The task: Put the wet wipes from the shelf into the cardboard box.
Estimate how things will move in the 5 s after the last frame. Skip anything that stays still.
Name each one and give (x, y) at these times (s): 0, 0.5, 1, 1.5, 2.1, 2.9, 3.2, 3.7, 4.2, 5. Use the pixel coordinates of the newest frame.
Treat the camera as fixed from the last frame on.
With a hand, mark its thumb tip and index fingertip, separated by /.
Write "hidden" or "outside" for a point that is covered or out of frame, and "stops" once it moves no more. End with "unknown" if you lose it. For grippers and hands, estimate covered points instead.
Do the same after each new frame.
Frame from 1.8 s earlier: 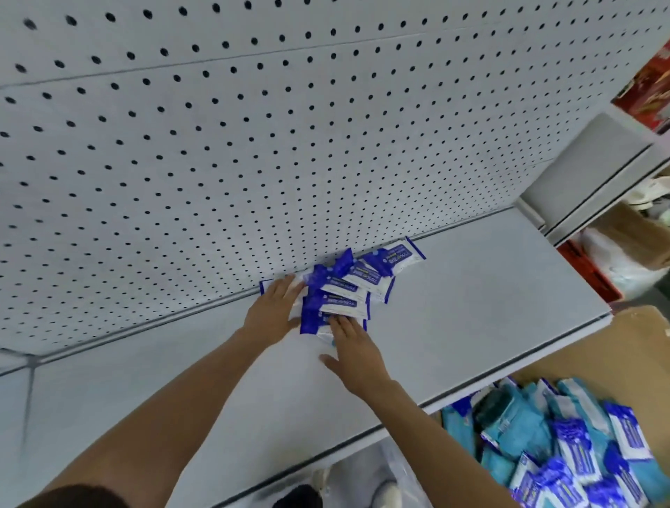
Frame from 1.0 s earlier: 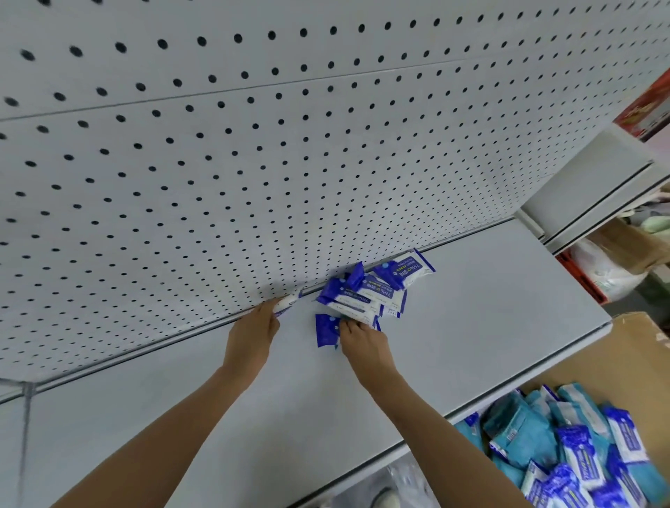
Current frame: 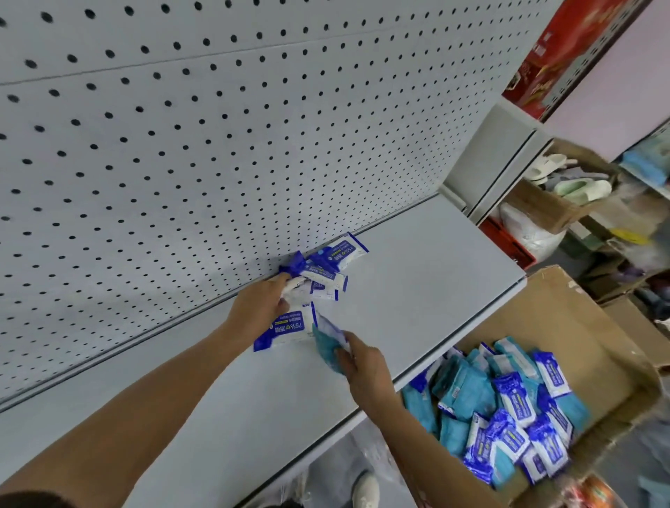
blue and white wipes pack: (293, 286) (419, 333) (538, 426) hidden hidden hidden hidden hidden hidden hidden
bunch of blue and teal wipes packs: (331, 340) (487, 362) (611, 402) hidden hidden hidden hidden hidden hidden hidden
blue and white wipes pack: (285, 326) (285, 326) (285, 326) (286, 323) (304, 275) (268, 285) (237, 323) (238, 333) (272, 329) (492, 436)
blue and white wipes pack: (319, 274) (319, 274) (319, 274) (319, 274) (319, 274) (319, 274) (319, 274) (307, 303) (329, 304) (535, 473)
blue and white wipes pack: (343, 251) (343, 251) (343, 251) (343, 251) (343, 251) (342, 250) (319, 282) (312, 288) (327, 298) (527, 455)
left hand: (286, 297)/(287, 275) (411, 350)/(413, 324) (517, 382)/(524, 352) (289, 352)/(290, 316) (312, 296)/(325, 267) (266, 301)/(261, 282) (235, 348)/(229, 326) (236, 344)/(225, 329) (267, 341)/(261, 337) (500, 447)/(487, 438)
right hand: (339, 348)/(331, 339) (496, 377)/(497, 385) (610, 420)/(609, 407) (384, 351)/(382, 332) (364, 308)/(360, 291) (368, 278)/(360, 261) (342, 299)/(330, 285) (333, 319)/(317, 293) (345, 317)/(344, 305) (533, 463)/(541, 484)

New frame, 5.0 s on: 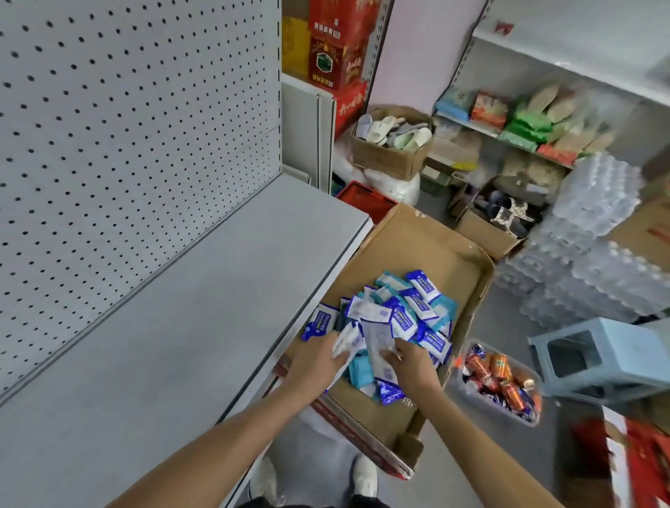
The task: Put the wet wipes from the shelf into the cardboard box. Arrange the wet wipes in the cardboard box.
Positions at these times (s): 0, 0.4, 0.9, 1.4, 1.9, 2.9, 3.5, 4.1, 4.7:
blue and white wipes pack: (347, 344) (399, 327) hidden hidden hidden hidden hidden hidden hidden
blue and white wipes pack: (381, 354) (418, 318) hidden hidden hidden hidden hidden hidden hidden
blue and white wipes pack: (379, 346) (408, 313) hidden hidden hidden hidden hidden hidden hidden
teal wipes pack: hidden hidden hidden hidden hidden (352, 326) (364, 292) (375, 260) (373, 256)
teal wipes pack: hidden hidden hidden hidden (380, 290) (347, 312) (377, 271) (391, 239) (393, 233)
left hand: (350, 348)/(342, 347) (393, 337)/(377, 315) (387, 380)/(393, 357) (423, 303)/(417, 285) (427, 309)/(414, 293) (353, 344)/(348, 329) (365, 291)/(354, 294) (388, 279)/(388, 259) (374, 339)/(362, 335)
right hand: (384, 349)/(392, 361) (416, 325)/(414, 310) (449, 354)/(441, 338) (446, 300)/(442, 286) (425, 310)/(424, 294) (354, 315)/(341, 304) (386, 262)/(388, 261) (400, 245)/(390, 241) (384, 295)/(379, 295)

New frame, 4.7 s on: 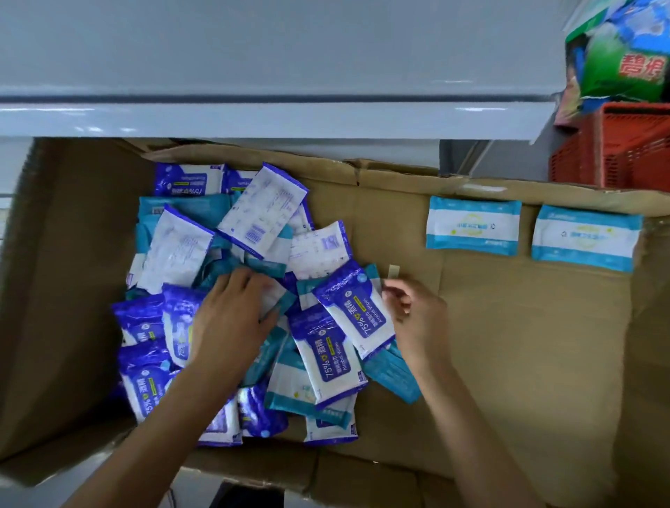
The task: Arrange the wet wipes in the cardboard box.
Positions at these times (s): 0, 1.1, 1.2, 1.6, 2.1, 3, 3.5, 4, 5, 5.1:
teal wipes pack: (267, 296) (491, 280) stops
teal wipes pack: (372, 285) (567, 307) (575, 305) (580, 294) stops
teal wipes pack: hidden hidden hidden hidden (272, 350) (454, 334) (478, 333) (470, 333) stops
teal wipes pack: (394, 372) (394, 372) (394, 372) (394, 372) (385, 380) (517, 345) (557, 338) (564, 342) stops
teal wipes pack: hidden hidden hidden hidden hidden (263, 352) (263, 352) (260, 347) (465, 397) (464, 395)
teal wipes pack: (304, 388) (304, 388) (304, 388) (304, 388) (304, 388) (304, 388) (304, 388) (304, 414) (545, 406) (542, 406)
left hand: (273, 314)/(265, 287) (469, 315)/(503, 280) (455, 306)/(505, 274) (330, 316)/(341, 287) (272, 367)/(271, 339) (442, 333)/(429, 307) (463, 360)/(457, 301) (266, 400)/(273, 341) (448, 388)/(456, 370) (448, 381)/(459, 364)
right hand: (386, 292)/(382, 282) (569, 331)/(605, 304) (547, 337)/(565, 305) (462, 346)/(467, 322) (381, 376)/(394, 362) (517, 380)/(532, 331) (548, 377)/(559, 325) (293, 448)/(298, 398) (537, 436)/(531, 400) (535, 443)/(522, 404)

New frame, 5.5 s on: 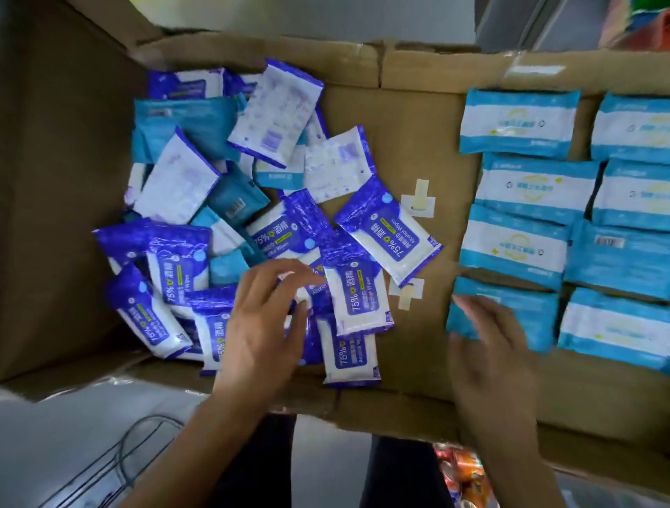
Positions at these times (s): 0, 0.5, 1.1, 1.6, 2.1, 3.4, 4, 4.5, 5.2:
teal wipes pack: (228, 268) (219, 268) (217, 271) (479, 357) (483, 362) stops
teal wipes pack: (222, 235) (233, 239) (307, 250) (590, 397) (583, 392) stops
teal wipes pack: (186, 124) (186, 124) (186, 124) (186, 124) (186, 124) (343, 132) (520, 125) stops
teal wipes pack: (232, 199) (232, 199) (232, 199) (232, 199) (232, 199) (508, 192) outside (639, 87) (639, 87)
teal wipes pack: hidden hidden hidden hidden hidden hidden (240, 162) (240, 162) (225, 153)
teal wipes pack: (280, 169) (280, 169) (280, 169) (280, 169) (280, 169) (280, 169) (280, 169) (274, 165) (266, 159)
left hand: (296, 301)/(315, 278) (236, 295)/(232, 262) (176, 244)/(158, 252) (445, 367)/(462, 336) (378, 345)/(403, 312) (325, 107)/(344, 93) (496, 163)/(521, 126) (321, 153)/(326, 115) (223, 187)/(213, 122)
right hand: (456, 334)/(455, 299) (240, 260)/(243, 239) (339, 246)/(343, 237) (596, 387)/(630, 371) (523, 333)/(560, 299) (539, 217)/(546, 195) (618, 183)/(654, 142) (419, 172)/(409, 158) (279, 181)/(272, 143)

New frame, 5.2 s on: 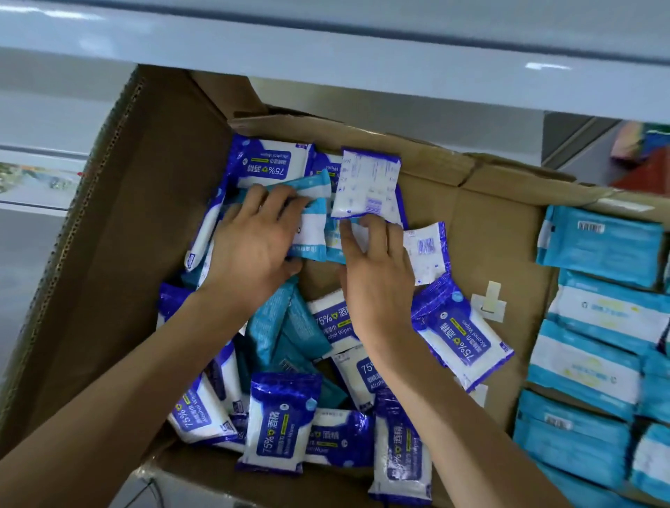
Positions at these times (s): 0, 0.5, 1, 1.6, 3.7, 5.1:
teal wipes pack: (301, 228) (436, 257) (595, 309) (589, 301) stops
teal wipes pack: (343, 241) (506, 291) hidden hidden outside outside
teal wipes pack: (298, 189) (298, 189) (298, 189) (302, 201) (568, 357) (568, 357)
teal wipes pack: (268, 319) (268, 319) (268, 319) (268, 319) (268, 319) (583, 439)
left hand: (293, 262)/(299, 199) (463, 298)/(452, 222) (612, 359)/(625, 287) (300, 247)/(286, 180) (374, 363)/(401, 332) (569, 426)/(600, 409)
right hand: (350, 262)/(351, 226) (537, 309)/(532, 281) unknown

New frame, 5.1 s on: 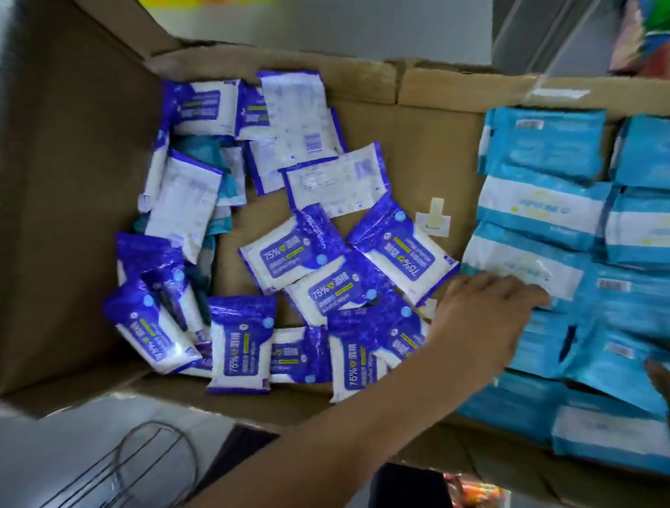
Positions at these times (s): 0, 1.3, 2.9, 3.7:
teal wipes pack: (529, 337) (514, 331) stops
teal wipes pack: (204, 159) (215, 146) (481, 396) (481, 396)
left hand: (509, 323)/(537, 303) (177, 148)/(187, 118) (313, 263)/(330, 232) (170, 263)/(150, 212)

